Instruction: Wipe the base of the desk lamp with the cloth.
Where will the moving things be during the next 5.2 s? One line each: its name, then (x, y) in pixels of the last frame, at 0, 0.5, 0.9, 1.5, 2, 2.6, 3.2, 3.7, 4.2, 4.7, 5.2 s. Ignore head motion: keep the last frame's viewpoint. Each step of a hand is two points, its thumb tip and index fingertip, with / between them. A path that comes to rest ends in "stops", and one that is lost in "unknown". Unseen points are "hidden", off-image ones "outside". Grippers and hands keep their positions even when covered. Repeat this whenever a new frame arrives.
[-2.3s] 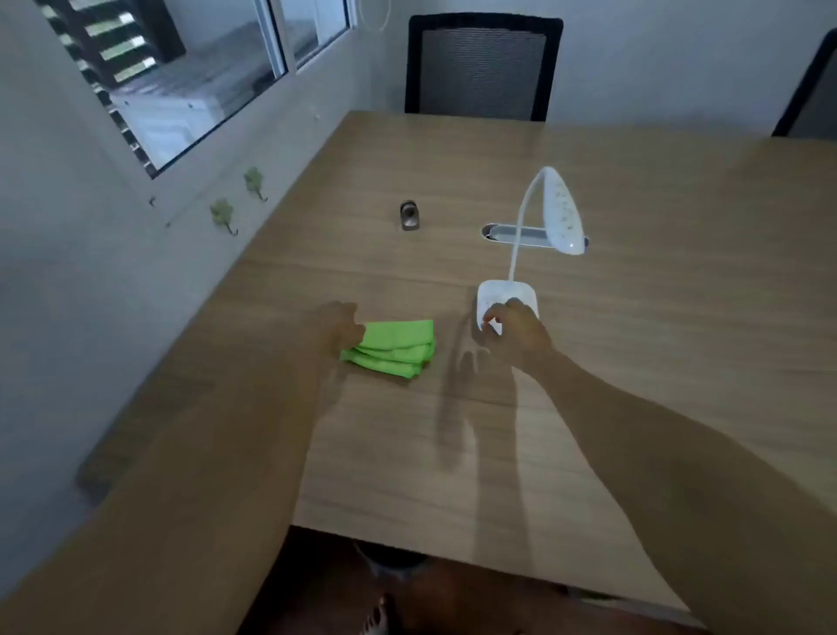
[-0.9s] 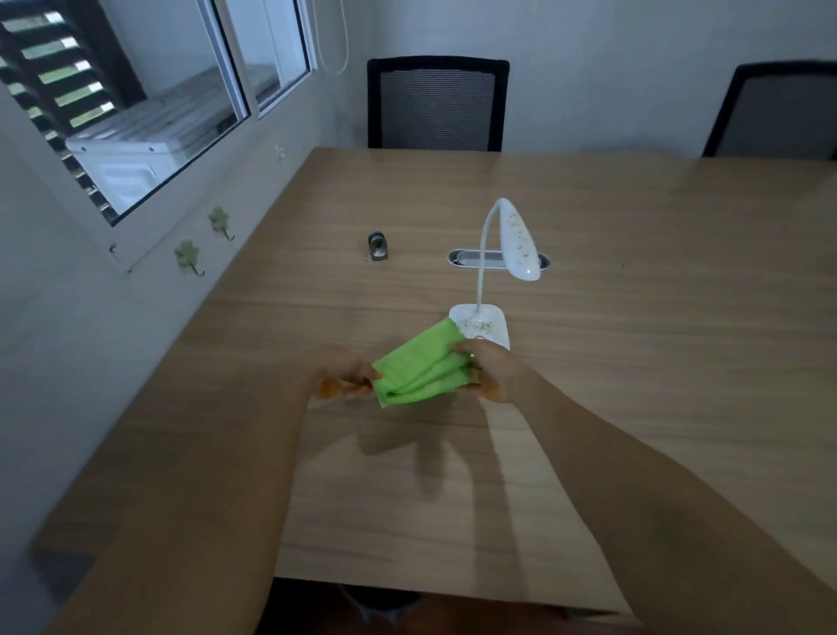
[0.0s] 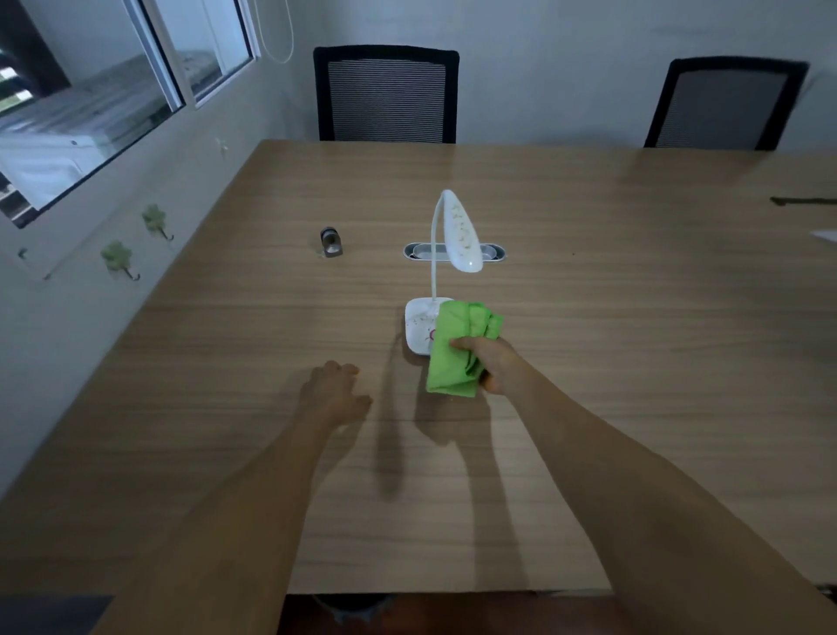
green cloth: (460, 346) (458, 307) (452, 357) (441, 375) (427, 362) (423, 352) (420, 352) (429, 359) (448, 362) (458, 332) (459, 316)
right hand: (448, 347)/(452, 338) (476, 331)/(463, 304) (477, 375)/(451, 350) (466, 395)/(438, 369) (444, 392)/(424, 361) (436, 376)/(418, 352) (424, 361)/(419, 357) (434, 372)/(427, 370) (462, 391)/(441, 368) (476, 357)/(457, 330) (473, 328)/(461, 314)

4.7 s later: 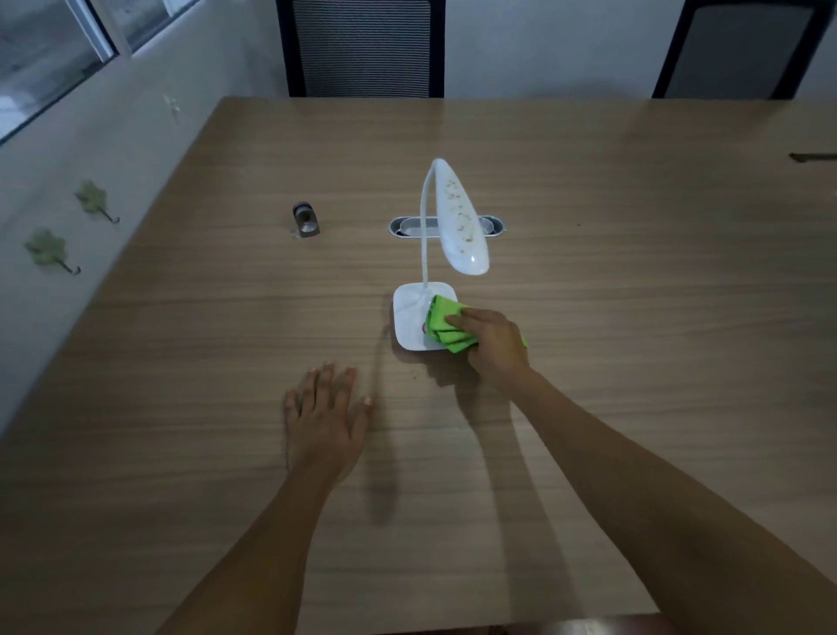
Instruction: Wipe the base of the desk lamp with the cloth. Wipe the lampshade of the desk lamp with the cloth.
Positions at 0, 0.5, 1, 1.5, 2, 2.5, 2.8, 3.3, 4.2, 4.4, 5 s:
green cloth: (454, 325) (455, 304) (471, 317) (510, 305) (507, 180) (490, 208) (508, 283) (471, 185) (471, 181) (488, 218) (532, 250)
left hand: (361, 401)/(347, 374) (363, 399)/(348, 370) (363, 401)/(348, 373) (367, 396)/(348, 363) (432, 137)/(432, 154) (446, 162)/(449, 169) (442, 163)/(444, 170) (440, 172)/(445, 175) (440, 169)/(441, 178) (448, 165)/(445, 172) (443, 163)/(443, 171)
right hand: (476, 352)/(453, 322) (471, 318)/(457, 301) (487, 345)/(472, 312) (536, 331)/(515, 293) (557, 217)/(514, 165) (544, 225)/(491, 191) (555, 275)/(512, 252) (526, 196)/(466, 167) (523, 221)/(473, 164) (540, 271)/(492, 209) (575, 293)/(539, 229)

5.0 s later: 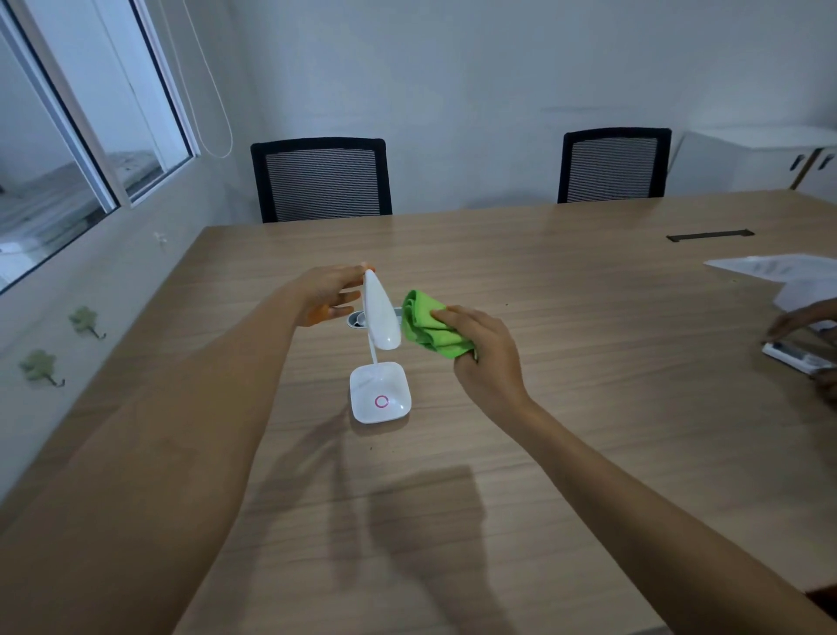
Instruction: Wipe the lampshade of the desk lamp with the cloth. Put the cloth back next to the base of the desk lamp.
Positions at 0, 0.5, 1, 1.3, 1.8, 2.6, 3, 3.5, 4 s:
green cloth: (434, 326) (433, 310) (411, 370) (415, 339) (404, 345) (430, 387) (383, 404) (296, 386) (296, 387)
left hand: (371, 270)/(375, 275) (373, 272)/(376, 277) (373, 272)/(380, 275) (370, 271)/(380, 274) (372, 270)/(380, 274) (368, 268)/(370, 274) (306, 408)/(295, 397) (289, 464)/(279, 438) (292, 465)/(280, 439)
right hand: (469, 354)/(438, 311) (462, 339)/(430, 298) (420, 373)/(385, 371) (414, 337)/(390, 335) (422, 352)/(393, 327) (457, 417)/(437, 381) (408, 428)/(396, 398) (317, 398)/(306, 380) (309, 401)/(297, 383)

